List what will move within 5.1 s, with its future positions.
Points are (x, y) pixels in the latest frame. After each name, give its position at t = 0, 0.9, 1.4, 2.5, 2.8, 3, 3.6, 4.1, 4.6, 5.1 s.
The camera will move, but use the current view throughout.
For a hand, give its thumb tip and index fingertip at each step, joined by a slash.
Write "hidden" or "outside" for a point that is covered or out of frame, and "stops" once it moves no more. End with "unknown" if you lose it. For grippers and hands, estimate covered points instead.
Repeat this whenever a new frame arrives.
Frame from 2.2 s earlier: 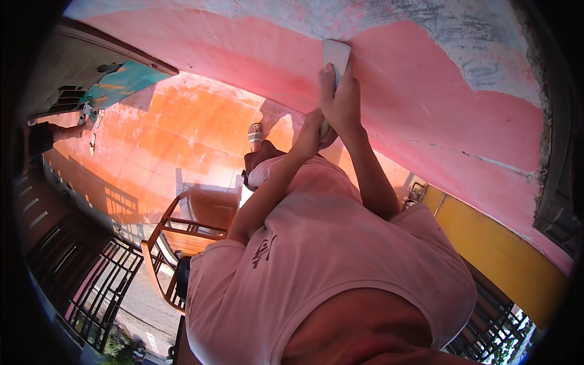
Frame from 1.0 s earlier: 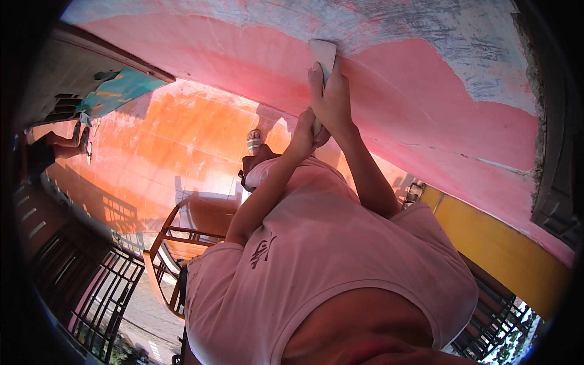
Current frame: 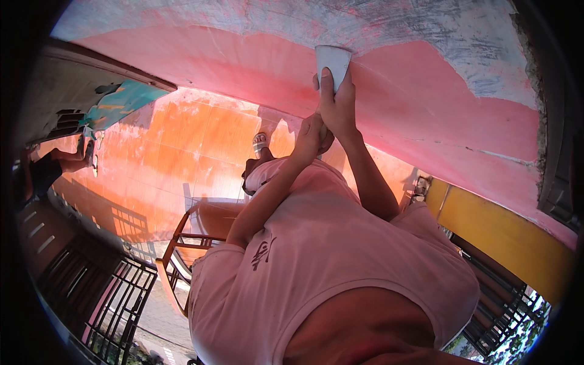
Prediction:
metal paint scraper: (333, 84) (315, 92) (305, 88) (309, 76) (315, 75) (308, 81) (312, 84) (301, 58) (292, 50) (274, 26)
left hand: (317, 109)/(331, 124) (303, 107)/(313, 124) (292, 101)/(296, 118) (299, 94)/(306, 91) (301, 89)/(309, 92) (298, 99)/(306, 95) (297, 105)/(307, 104) (283, 91)/(293, 93) (280, 85)/(292, 89) (262, 67)/(283, 64)
right hand: (324, 72)/(322, 70) (324, 68)/(315, 68) (314, 63)/(305, 66) (317, 57)/(308, 59) (324, 52)/(315, 54) (318, 60)/(308, 66) (331, 72)/(317, 73) (330, 39)/(312, 44) (317, 23)/(305, 32) outside

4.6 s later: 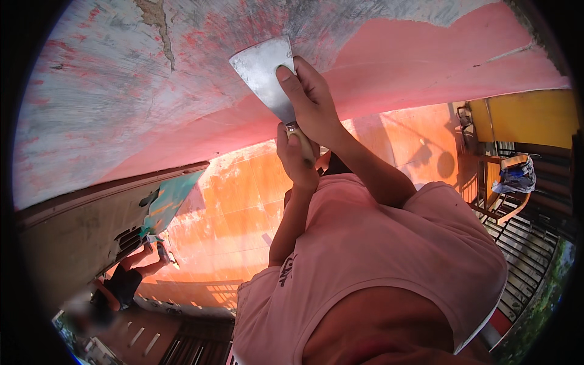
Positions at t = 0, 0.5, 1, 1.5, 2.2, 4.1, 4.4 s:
metal paint scraper: (277, 100) (249, 98) (269, 110) (295, 101) (291, 104) (298, 91) (305, 104)
left hand: (288, 133)/(301, 127) (266, 133)/(280, 116) (278, 143)/(288, 139) (302, 132)/(309, 129) (302, 143)/(307, 133) (310, 132)/(314, 138) (312, 136)/(314, 131)
right hand: (278, 69)/(275, 81) (243, 64)/(238, 74) (277, 87)/(272, 97) (308, 73)/(296, 84) (303, 78)/(296, 92) (320, 74)/(306, 79) (319, 80)/(302, 82)

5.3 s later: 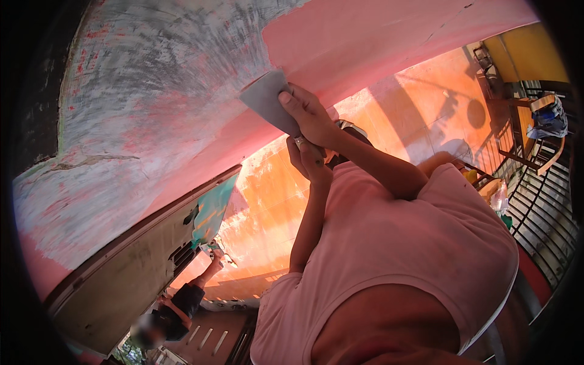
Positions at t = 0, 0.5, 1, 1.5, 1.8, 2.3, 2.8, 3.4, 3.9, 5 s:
metal paint scraper: (283, 116) (272, 105) (279, 117) (270, 111) (268, 105) (272, 106) (268, 89) (275, 113) (271, 133) (293, 122)
left hand: (298, 143)/(309, 140) (296, 139)/(304, 129) (298, 149)/(308, 150) (295, 149)/(305, 143) (293, 146)/(302, 141) (292, 144)/(302, 132) (289, 137)/(299, 125) (293, 147)/(300, 140) (285, 155)/(297, 147) (310, 142)/(324, 137)
right hand: (282, 93)/(270, 98) (276, 81)/(262, 89) (276, 88)/(266, 99) (275, 83)/(261, 95) (273, 73)/(256, 86) (271, 61)/(252, 74) (272, 47)/(247, 60) (280, 95)/(270, 106) (301, 111)/(300, 115) (290, 103)/(307, 108)

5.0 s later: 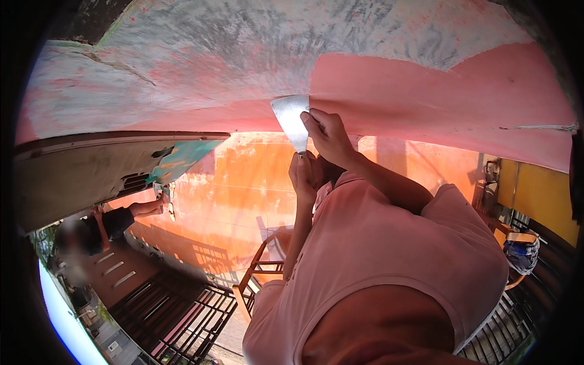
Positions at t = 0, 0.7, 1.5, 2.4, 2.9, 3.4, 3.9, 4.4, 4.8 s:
metal paint scraper: (296, 133) (293, 131) (299, 129) (296, 112) (302, 131) (299, 129) (300, 121) (299, 130) (299, 122)
left hand: (299, 157)/(313, 160) (294, 151)/(309, 155) (301, 151)/(311, 162) (303, 140)/(316, 131) (304, 153)/(316, 145) (303, 150)/(315, 153) (303, 148)/(316, 149) (303, 153)/(316, 156) (300, 150)/(313, 156)
right hand: (303, 117)/(314, 129) (300, 115)/(308, 127) (307, 116)/(314, 129) (305, 96)/(306, 113) (310, 116)/(314, 129) (308, 113)/(313, 128) (310, 106)/(312, 123) (309, 109)/(310, 128) (310, 104)/(310, 123)

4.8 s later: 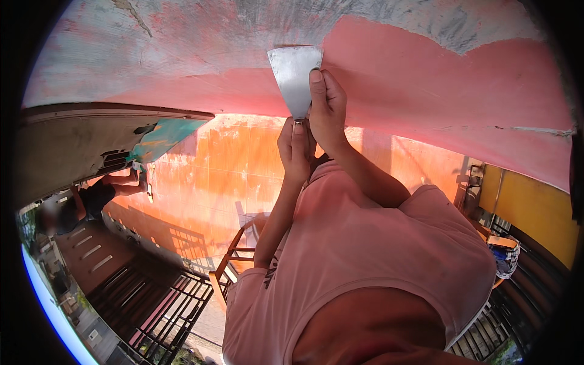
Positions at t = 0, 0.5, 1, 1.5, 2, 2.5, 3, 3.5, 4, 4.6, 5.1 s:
metal paint scraper: (297, 93) (297, 103) (299, 92) (301, 94) (303, 87) (296, 92) (309, 76) (325, 60) (294, 82) (300, 78) (314, 72)
left hand: (295, 124)/(309, 131) (298, 130)/(310, 136) (295, 123)/(310, 127) (299, 127)/(313, 132) (300, 122)/(314, 125) (295, 121)/(309, 128) (298, 115)/(311, 127) (309, 108)/(321, 112) (291, 117)/(304, 119) (296, 116)/(309, 121) (302, 113)/(314, 117)

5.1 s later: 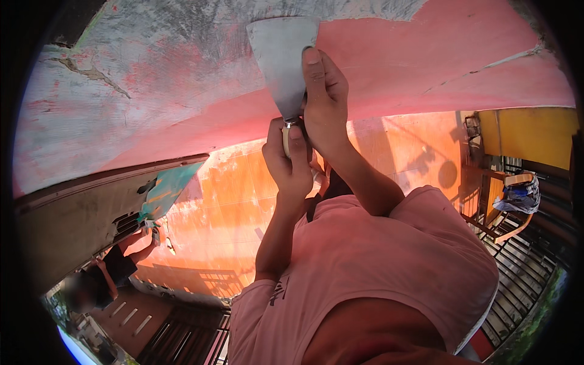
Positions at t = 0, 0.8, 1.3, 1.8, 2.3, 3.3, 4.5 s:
metal paint scraper: (287, 87) (297, 102) (301, 162) (288, 117) (292, 120) (289, 118) (277, 101)
left hand: (289, 127)/(301, 127) (302, 140)/(315, 138) (307, 186)/(316, 188) (299, 141)/(311, 138) (305, 140)/(315, 140) (297, 140)/(309, 135) (286, 125)/(298, 111)
right hand: (307, 53)/(299, 85) (313, 77)/(306, 101) (308, 157)/(306, 156) (296, 105)/(293, 103) (299, 106)/(296, 105) (297, 106)/(294, 106) (286, 86)/(282, 88)

